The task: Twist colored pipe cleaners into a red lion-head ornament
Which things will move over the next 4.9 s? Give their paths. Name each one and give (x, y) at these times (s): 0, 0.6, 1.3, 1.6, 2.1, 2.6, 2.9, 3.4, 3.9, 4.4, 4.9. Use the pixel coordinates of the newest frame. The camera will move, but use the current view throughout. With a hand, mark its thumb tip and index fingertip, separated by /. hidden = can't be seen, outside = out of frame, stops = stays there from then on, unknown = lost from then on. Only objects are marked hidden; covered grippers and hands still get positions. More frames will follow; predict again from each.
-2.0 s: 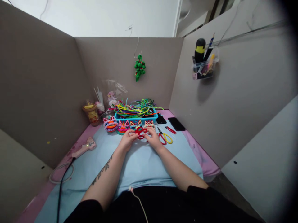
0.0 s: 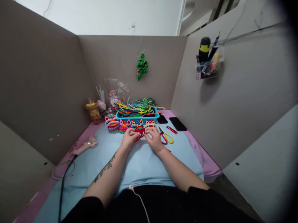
right hand: (146, 134)/(145, 134) (145, 134)/(145, 135) (145, 133)/(146, 132) (138, 142)/(136, 140) (136, 151)/(133, 153) (145, 133)/(143, 133) (145, 133)/(144, 133) (145, 134)/(143, 133) (144, 135)/(143, 136) (144, 135)/(145, 137) (143, 135)/(143, 133)

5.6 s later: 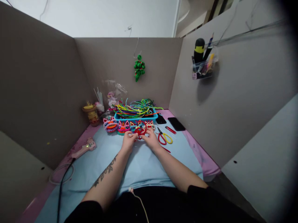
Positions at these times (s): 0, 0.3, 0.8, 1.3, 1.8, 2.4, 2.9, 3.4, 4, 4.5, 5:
left hand: (138, 133)/(132, 133) (140, 134)/(133, 132) (141, 135)/(134, 133) (140, 135)/(133, 133) (140, 135)/(133, 133) (141, 137)/(134, 133) (142, 138)/(136, 134) (140, 135)/(136, 132) (142, 137)/(137, 133) (144, 138)/(138, 135) (137, 132)/(134, 132)
right hand: (141, 135)/(142, 134) (141, 136)/(142, 136) (142, 134)/(143, 136) (142, 135)/(142, 137) (143, 134)/(143, 133) (142, 136)/(143, 135) (142, 136)/(143, 137) (146, 131)/(146, 134) (143, 135)/(143, 135) (143, 137)/(144, 133) (141, 137)/(140, 135)

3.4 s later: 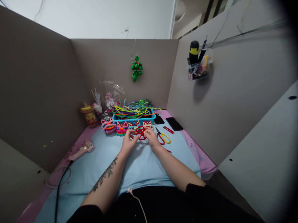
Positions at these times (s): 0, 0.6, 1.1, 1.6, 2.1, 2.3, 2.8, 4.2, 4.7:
right hand: (144, 132)/(144, 135) (142, 135)/(142, 136) (141, 137)/(142, 134) (139, 137)/(138, 135) (143, 132)/(143, 131) (143, 132)/(141, 132) (144, 133)/(143, 133) (144, 132)/(145, 133) (140, 136)/(141, 132)

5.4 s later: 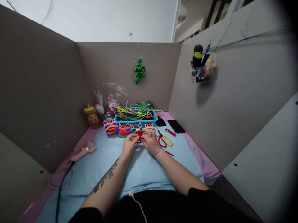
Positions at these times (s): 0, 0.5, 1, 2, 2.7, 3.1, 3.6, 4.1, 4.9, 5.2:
right hand: (143, 139)/(141, 138) (143, 138)/(142, 138) (144, 137)/(144, 135) (144, 137)/(143, 137) (147, 135)/(146, 133) (147, 135)/(146, 135) (149, 133)/(148, 133) (146, 135)/(146, 135) (140, 141)/(140, 133) (149, 133)/(142, 134)

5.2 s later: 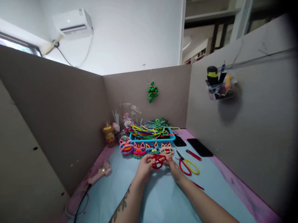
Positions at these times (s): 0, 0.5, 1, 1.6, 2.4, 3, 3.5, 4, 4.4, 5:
left hand: (157, 160)/(154, 159) (159, 162)/(156, 160) (158, 161)/(154, 159) (159, 162)/(156, 159) (157, 159)/(153, 157) (160, 162)/(157, 159) (160, 161)/(156, 159) (161, 162)/(157, 160) stops
right hand: (170, 157)/(160, 156) (166, 157)/(165, 159) (165, 158)/(164, 158) (165, 161)/(163, 161) (164, 161)/(162, 162) (165, 159)/(165, 162) (164, 160)/(163, 162) (162, 161)/(162, 161) (163, 161)/(162, 163) (163, 162)/(162, 165)

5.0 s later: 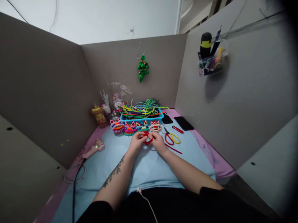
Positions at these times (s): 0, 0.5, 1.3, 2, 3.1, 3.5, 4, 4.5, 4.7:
red pipe-cleaner ornament frame: (147, 138) (144, 136) (144, 135) (148, 135) (147, 133) (147, 134) (147, 134) stops
left hand: (148, 137)/(145, 135) (144, 134)/(141, 132) (144, 134)/(141, 132) (148, 136)/(145, 134) (149, 137)/(146, 135) (147, 135)/(143, 132) (141, 132)/(139, 130) (146, 134)/(143, 133) (144, 133)/(139, 132)
right hand: (150, 136)/(148, 138) (151, 137)/(147, 134) (150, 135)/(148, 133) (151, 137)/(148, 137) (151, 134)/(151, 137) (153, 132)/(151, 130) (151, 133)/(150, 133) (150, 134)/(150, 135) (152, 133)/(151, 129)

